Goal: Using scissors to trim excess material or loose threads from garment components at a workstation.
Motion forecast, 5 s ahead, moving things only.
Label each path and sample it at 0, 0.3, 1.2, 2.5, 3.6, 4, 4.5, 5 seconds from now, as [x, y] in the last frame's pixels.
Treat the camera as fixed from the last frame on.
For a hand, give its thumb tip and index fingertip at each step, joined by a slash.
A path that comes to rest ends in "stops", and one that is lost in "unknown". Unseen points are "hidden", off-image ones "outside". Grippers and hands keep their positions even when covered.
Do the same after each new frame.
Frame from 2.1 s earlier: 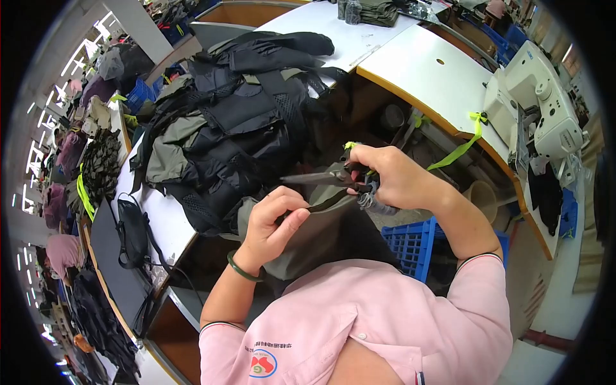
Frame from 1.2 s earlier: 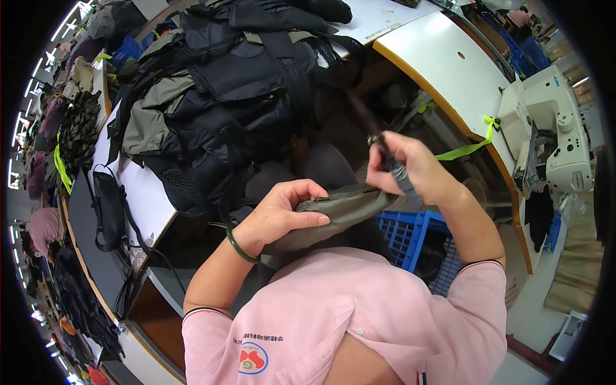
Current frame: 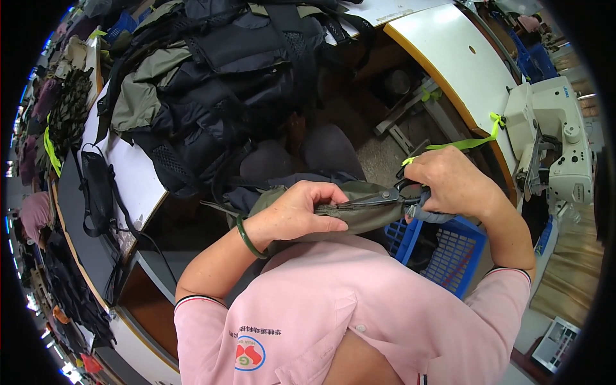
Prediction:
large scissors with wrapped handle: [390, 196] [378, 201] [391, 181] [417, 180] [418, 210] [423, 198] [406, 205] [420, 207]
olive and black backpack piece: [351, 214] [349, 208] [344, 201] stops
left hand: [345, 232]/[349, 213] [341, 221]/[328, 209] [325, 225]/[315, 226] [335, 223]/[327, 220] [326, 230]/[339, 231] [325, 227]/[339, 229] [327, 223]/[344, 223] [326, 227]/[340, 230]
right hand: [414, 214]/[426, 184] [389, 222]/[395, 203] [400, 189]/[401, 171] [427, 186]/[426, 170] [439, 204]/[443, 196] [436, 203]/[444, 188] [402, 228]/[409, 199] [444, 204]/[441, 193]

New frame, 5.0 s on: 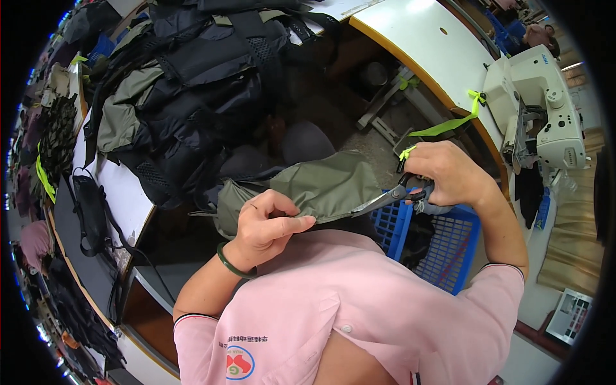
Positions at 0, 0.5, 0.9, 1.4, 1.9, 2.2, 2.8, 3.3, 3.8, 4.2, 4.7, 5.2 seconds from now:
large scissors with wrapped handle: [398, 193] [398, 196] [381, 181] [321, 198] [346, 158] [360, 148] [394, 150] [374, 171] [363, 177] [363, 180] stops
olive and black backpack piece: [316, 190] [316, 193] [324, 189] [284, 229] [306, 214] [308, 200] [313, 195] [306, 195] [309, 197] stops
left hand: [302, 222]/[314, 223] [305, 225]/[311, 227] [286, 220]/[299, 220] [265, 208]/[265, 191] [242, 222]/[239, 217] [250, 210]/[247, 204] [290, 200]/[303, 180] [288, 205]/[304, 184] [295, 211]/[312, 188] [294, 214]/[312, 189] [296, 216]/[314, 190] [297, 216]/[316, 191]
right hand: [424, 186]/[418, 175] [422, 191]/[421, 183] [390, 202]/[398, 173] [361, 207]/[360, 197] [372, 178]/[366, 165] [373, 173]/[372, 159] [388, 175]/[393, 162] [380, 187]/[387, 164] [392, 181]/[391, 169] [390, 184]/[391, 173] [379, 199]/[391, 177] [389, 185]/[392, 174]

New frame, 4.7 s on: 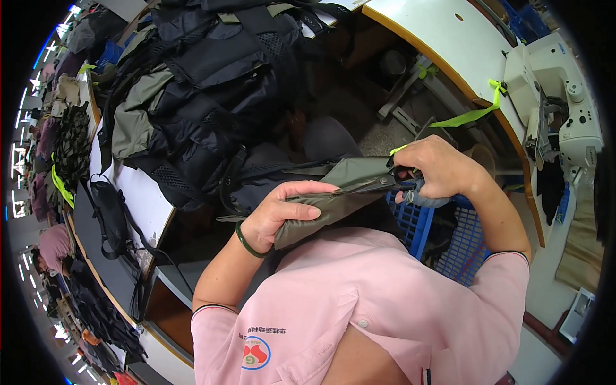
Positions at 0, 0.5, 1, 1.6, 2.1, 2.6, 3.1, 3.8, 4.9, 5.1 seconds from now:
large scissors with wrapped handle: [386, 180] [386, 180] [387, 179] [388, 174] [386, 176] [382, 180] [359, 157] [370, 149] [384, 163] [381, 162]
left hand: [318, 217]/[336, 190] [319, 218]/[338, 191] [318, 219]/[338, 192] [318, 213]/[336, 187] [320, 214]/[336, 188] [323, 218]/[338, 191] [330, 210]/[327, 192] [316, 204]/[309, 187] [333, 210]/[330, 194] [334, 211]/[333, 194]
right hand: [402, 198]/[414, 174] [413, 182]/[415, 171] [407, 184]/[415, 172] [413, 175]/[413, 162] [419, 179]/[414, 168] [413, 172]/[413, 165] [357, 193]/[360, 177] [363, 187]/[370, 171] [412, 152]/[409, 139] [409, 148]/[407, 137]

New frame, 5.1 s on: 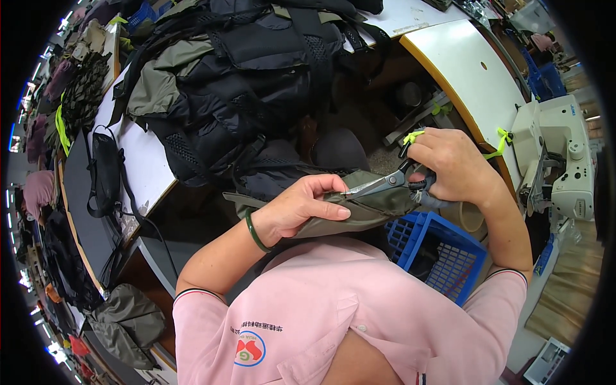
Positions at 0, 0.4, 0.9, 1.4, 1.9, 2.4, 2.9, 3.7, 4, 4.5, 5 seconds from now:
large scissors with wrapped handle: [396, 179] [394, 180] [406, 165] [354, 180] [407, 177] [397, 188] [400, 200] [401, 200] [397, 201] [401, 193] [386, 201]
olive and black backpack piece: [353, 207] [353, 210] [357, 198] [304, 194] [328, 176] [323, 186] [333, 188] [333, 193] [334, 192] [333, 193] [330, 188]
left hand: [346, 214]/[348, 198] [348, 217]/[348, 202] [345, 216]/[344, 200] [329, 200]/[319, 184] [319, 210]/[321, 216] [310, 217]/[307, 225] [318, 220]/[316, 224] [320, 224]/[318, 225] [321, 227]/[320, 225] [318, 219]/[316, 226] [338, 222]/[349, 205]
right hand: [422, 172]/[424, 162] [424, 167]/[423, 162] [424, 170]/[421, 160] [361, 208]/[361, 186] [383, 194]/[392, 176] [377, 202]/[389, 182] [426, 188]/[434, 181] [425, 186]/[432, 180] [422, 190]/[428, 179] [414, 191]/[422, 178] [368, 220]/[376, 201]

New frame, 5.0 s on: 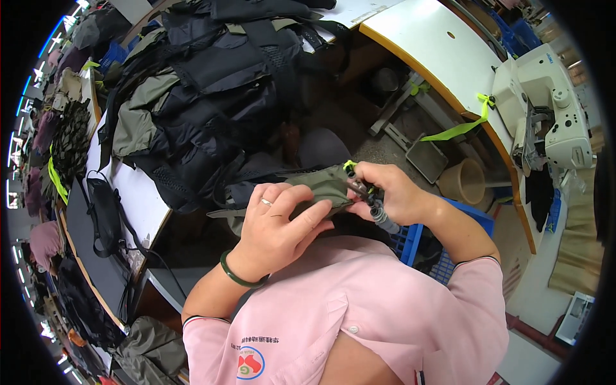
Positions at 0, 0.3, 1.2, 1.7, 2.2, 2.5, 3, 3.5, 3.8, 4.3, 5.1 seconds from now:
large scissors with wrapped handle: [366, 193] [372, 198] [378, 196] [412, 177] [554, 261] [557, 268] [299, 33] outside hidden outside [425, 65]
olive and black backpack piece: [318, 190] [313, 187] [315, 190] [317, 192] [456, 205] [461, 255] stops
olive and black backpack piece: [265, 9] [265, 9] [265, 9] [265, 9] [265, 9] [265, 9] [265, 9] outside outside outside [278, 49]
black backpack piece with mesh pocket: [221, 65] [221, 65] [221, 65] [221, 65] [221, 65] [235, 60] [223, 82] [231, 78] [244, 72] stops
left hand: [320, 223]/[325, 204] [299, 229]/[313, 221] unknown
right hand: [351, 214]/[355, 194] [383, 197]/[386, 179] [394, 193]/[396, 178] [404, 189]/[406, 171] [548, 254]/[554, 233] [553, 279]/[561, 249] [284, 45]/[299, 27] outside unknown

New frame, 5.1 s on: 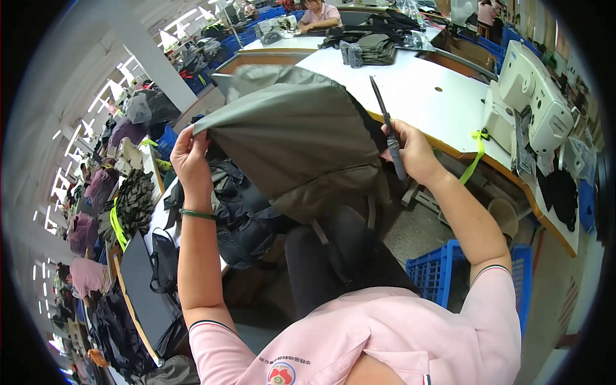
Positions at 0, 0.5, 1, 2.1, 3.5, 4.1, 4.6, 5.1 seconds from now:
large scissors with wrapped handle: [390, 130] [329, 119] [347, 182] [307, 131] [373, 218] [378, 231] [381, 226] [375, 234]
olive and black backpack piece: [298, 144] [321, 195] [276, 220] [270, 237] [323, 264] [328, 264] stops
left hand: [200, 128]/[202, 123] [278, 205]/[246, 130] [228, 188]/[233, 180] [257, 231]/[243, 214] [322, 264]/[317, 259] [324, 269]/[319, 261] stops
right hand: [382, 153]/[379, 133] [328, 150]/[322, 133] [337, 202]/[346, 188] [303, 188]/[300, 170] [385, 236]/[383, 208] [396, 245]/[399, 218] [396, 241]/[401, 216] [393, 247]/[396, 220]

